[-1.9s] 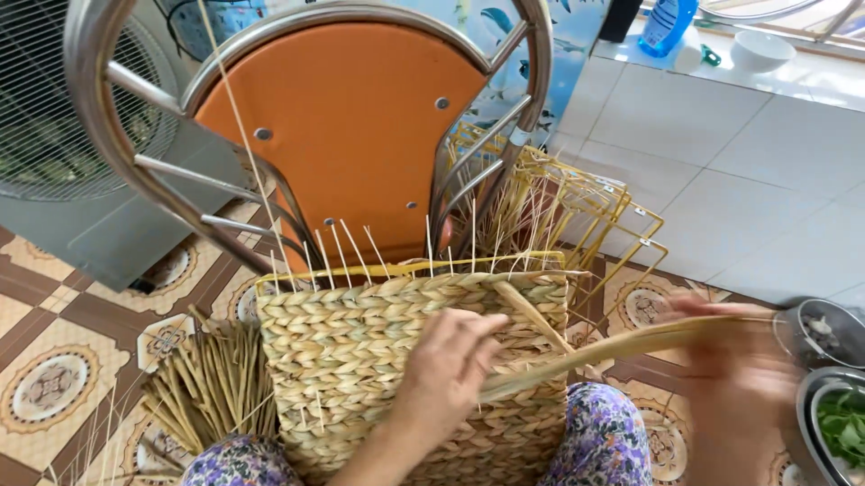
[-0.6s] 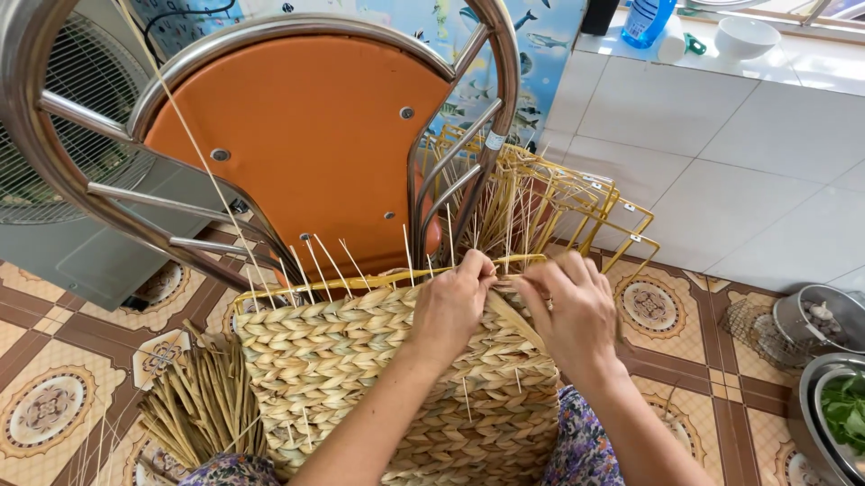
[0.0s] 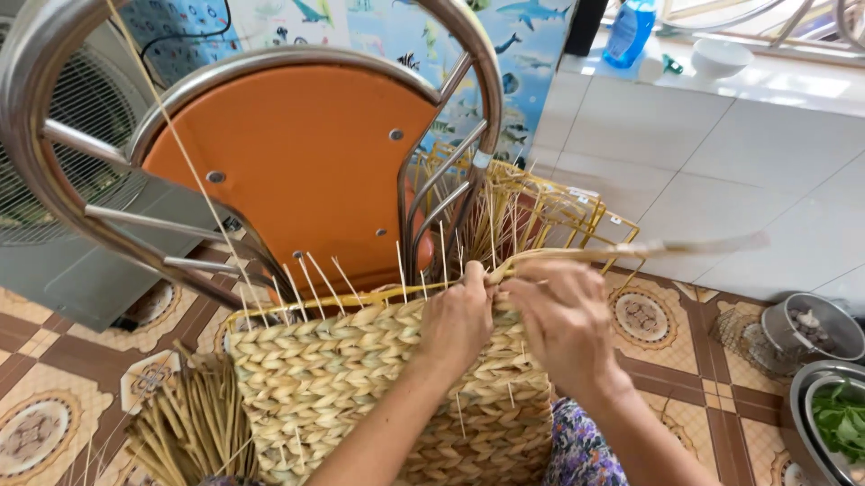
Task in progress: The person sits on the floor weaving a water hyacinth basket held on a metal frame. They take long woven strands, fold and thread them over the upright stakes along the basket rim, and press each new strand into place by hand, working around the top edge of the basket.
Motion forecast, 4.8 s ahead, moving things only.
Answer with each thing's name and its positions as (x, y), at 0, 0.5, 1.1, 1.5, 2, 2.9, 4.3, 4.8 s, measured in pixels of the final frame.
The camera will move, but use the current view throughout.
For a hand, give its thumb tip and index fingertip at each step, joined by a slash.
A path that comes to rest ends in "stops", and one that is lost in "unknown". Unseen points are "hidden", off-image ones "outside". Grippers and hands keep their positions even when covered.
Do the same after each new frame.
woven water hyacinth basket on metal frame: (389, 392) (393, 387) (391, 391) (392, 391) (392, 391) (388, 391) (393, 377) (392, 372)
long water hyacinth strand: (615, 252) (618, 321) (542, 290) (564, 287) (676, 279) (579, 268) (563, 292) (548, 290)
short water hyacinth strand: (503, 297) (513, 320) (535, 333) (525, 322) (531, 328) (543, 341) (527, 311) (571, 293)
left hand: (489, 286)/(483, 286) (488, 275)/(485, 280) (500, 284)/(505, 275) (503, 290)/(495, 269) (527, 291)/(522, 285) (508, 275)/(504, 275) (513, 278)/(516, 276) (522, 282)/(516, 280)
right hand: (516, 288)/(514, 274) (519, 287)/(516, 281) (551, 294)/(564, 294) (514, 331)/(534, 292) (537, 283)/(535, 268) (535, 292)/(530, 285) (544, 328)/(549, 322) (558, 267)/(560, 264)

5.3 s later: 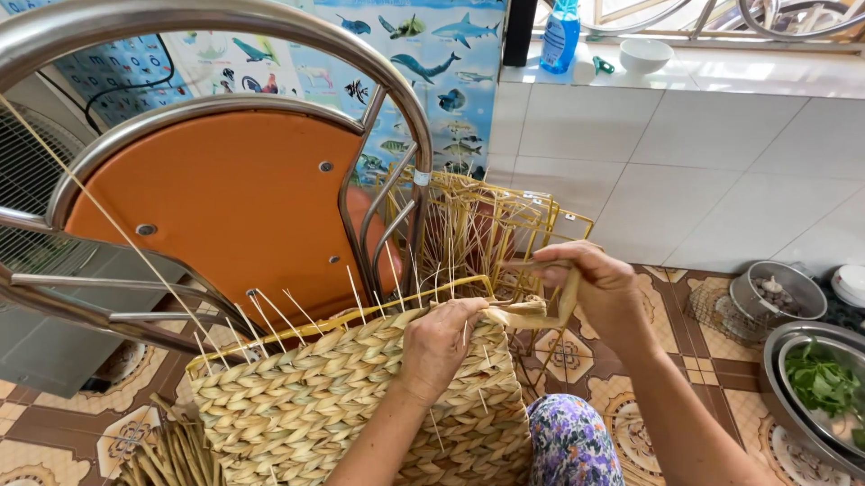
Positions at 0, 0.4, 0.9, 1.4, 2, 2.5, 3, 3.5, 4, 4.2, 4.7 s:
long water hyacinth strand: (527, 317) (498, 321) (513, 322) (517, 325) (515, 315) (532, 353) (529, 298) (527, 376) (578, 284) (597, 300) (594, 320)
short water hyacinth strand: (568, 286) (513, 297) (504, 264) (502, 275) (527, 250) (575, 267) (412, 334) (475, 286) (432, 280) (429, 277) (463, 297)
left hand: (482, 316)/(481, 300) (478, 315)/(479, 299) (479, 308)/(473, 304) (480, 301)/(464, 304) (463, 297)/(452, 285) (493, 305)/(480, 277) (463, 290)/(473, 289) (482, 316)/(478, 282) (476, 311)/(467, 298) (474, 304)/(462, 305) (466, 310)/(454, 300)
right hand: (548, 269)/(540, 255) (488, 291)/(486, 281) (486, 296)/(476, 297) (510, 273)/(515, 281) (503, 259)/(496, 263) (508, 292)/(504, 282) (503, 295)/(496, 283) (490, 285)/(483, 279) (496, 303)/(491, 291) (493, 306)/(482, 298) (488, 308)/(471, 289)

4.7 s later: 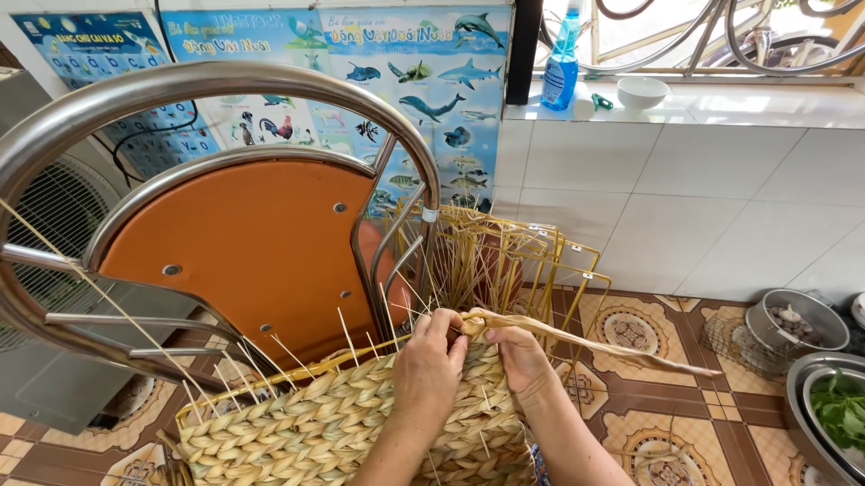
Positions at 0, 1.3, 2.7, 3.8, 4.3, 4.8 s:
long water hyacinth strand: (595, 346) (605, 350) (579, 356) (475, 404) (484, 396) (473, 396)
short water hyacinth strand: (462, 324) (419, 333) (411, 338) (459, 234) (419, 299) (374, 335)
left hand: (465, 337)/(454, 326) (463, 341)/(457, 334) (458, 341)/(459, 328) (455, 335)/(456, 313) (470, 333)/(469, 312) (439, 328)/(428, 333)
right hand: (489, 334)/(471, 315) (488, 329)/(486, 319) (519, 349)/(510, 342) (488, 301)/(481, 285) (476, 307)/(473, 301) (468, 310)/(472, 302)

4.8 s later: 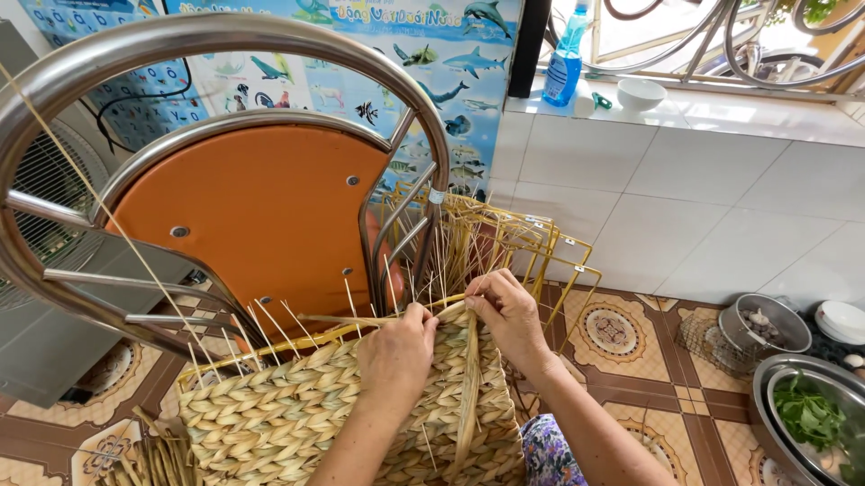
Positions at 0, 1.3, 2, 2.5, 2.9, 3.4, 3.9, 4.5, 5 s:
woven water hyacinth basket on metal frame: (351, 410) (359, 426) (360, 430) (359, 429) (356, 432) (359, 433) stops
long water hyacinth strand: (469, 385) (400, 300) (426, 318) (420, 319) (343, 444) (363, 431) (416, 407) (435, 327) (358, 345)
short water hyacinth strand: (372, 320) (453, 304) (436, 328) (432, 331) (431, 320) (412, 288) (385, 314) (416, 317) (399, 321)
left hand: (438, 316)/(426, 320) (455, 284)/(450, 278) (417, 335)/(407, 315) (395, 344)/(397, 316) (426, 331)/(418, 330) (428, 308)/(435, 305) (430, 323)/(428, 308) (422, 360)/(413, 339) (343, 279)/(379, 292)
right hand: (468, 299)/(472, 292) (473, 293)/(468, 286) (458, 303)/(460, 296) (456, 300)/(460, 291) (453, 319)/(446, 302) (447, 303)/(448, 297) (445, 308)/(438, 301) (459, 295)/(454, 287) (433, 307)/(437, 299)

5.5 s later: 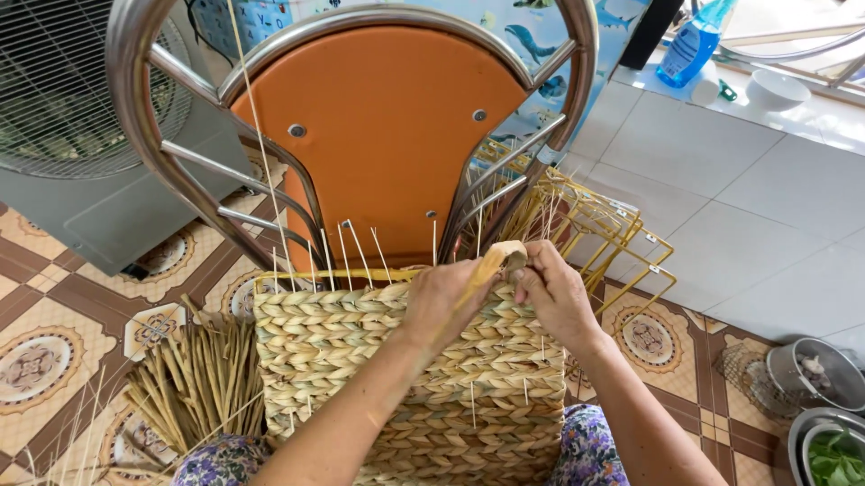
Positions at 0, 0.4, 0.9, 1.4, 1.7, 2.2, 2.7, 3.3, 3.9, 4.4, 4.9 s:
woven water hyacinth basket on metal frame: (409, 378) (413, 378) (413, 377) (414, 379) (413, 382) (413, 384) (409, 384) (572, 311) (512, 338) (446, 384) (420, 399)
long water hyacinth strand: (466, 290) (388, 329) (360, 315) (331, 337) (467, 299) (464, 362) (459, 359) (652, 308) (583, 318) (497, 339) (466, 377)
short water hyacinth strand: (473, 277) (478, 277) (483, 291) (471, 265) (464, 250) (465, 278) (446, 288) (680, 228) (598, 246) (485, 274) hidden
pale water hyacinth strand: hidden hidden hidden hidden hidden hidden hidden hidden hidden (52, 413) (345, 364)
left hand: (490, 283)/(483, 291) (476, 287)/(469, 261) (469, 314)/(453, 291) (466, 286)/(451, 277) (449, 308)/(455, 290) (482, 289)/(481, 287) (435, 289)/(416, 291) (234, 254)/(234, 243) (245, 394)/(246, 395) (59, 441)/(56, 430) (484, 313)/(484, 290)
right hand: (522, 272)/(515, 262) (503, 279)/(491, 271) (499, 266)/(504, 261) (485, 278)/(486, 267) (488, 271)/(490, 264) (492, 272)/(490, 264) (476, 274)/(479, 269) (723, 234)/(723, 232) (655, 240)/(663, 238) (525, 258)/(529, 252) (512, 285)/(508, 279)

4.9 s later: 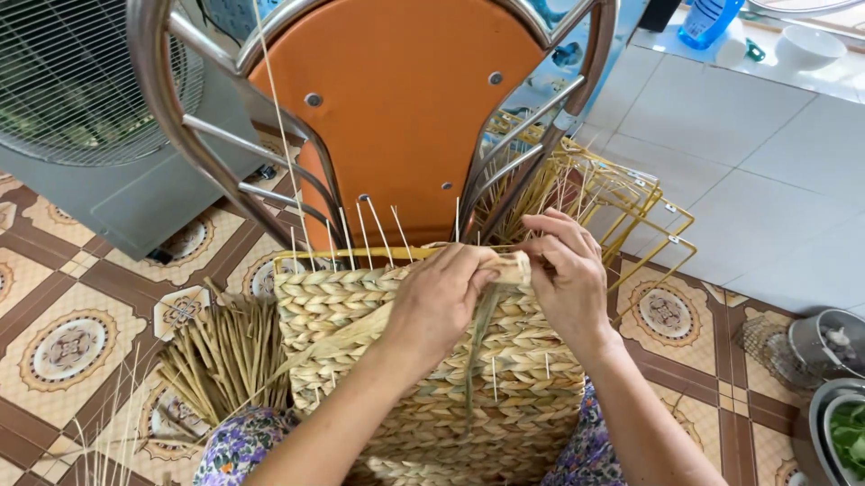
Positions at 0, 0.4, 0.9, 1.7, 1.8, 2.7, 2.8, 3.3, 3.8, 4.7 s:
long water hyacinth strand: (477, 344) (480, 330) (476, 328) (478, 355) (453, 248) (405, 209) (407, 208) (408, 207) (438, 257) (326, 275)
pale water hyacinth strand: (358, 333) (353, 333) (358, 326) (358, 322) (357, 327) (334, 302) (330, 384) (409, 376) (437, 337) (276, 311)
left hand: (495, 282)/(495, 259) (481, 277)/(480, 267) (491, 253)/(489, 251) (496, 303)/(484, 249) (473, 302)/(477, 250) (441, 270)/(448, 249) (443, 281)/(451, 264) (479, 267)/(474, 270) (431, 264)/(416, 271) (429, 271)/(428, 269)
right hand: (523, 256)/(519, 250) (539, 267)/(544, 253) (510, 255)/(512, 246) (501, 232)/(506, 228) (500, 227)/(504, 226) (483, 242)/(487, 237) (482, 242)/(487, 235) (485, 243)/(482, 238) (473, 252)/(473, 243) (460, 264)/(457, 241)

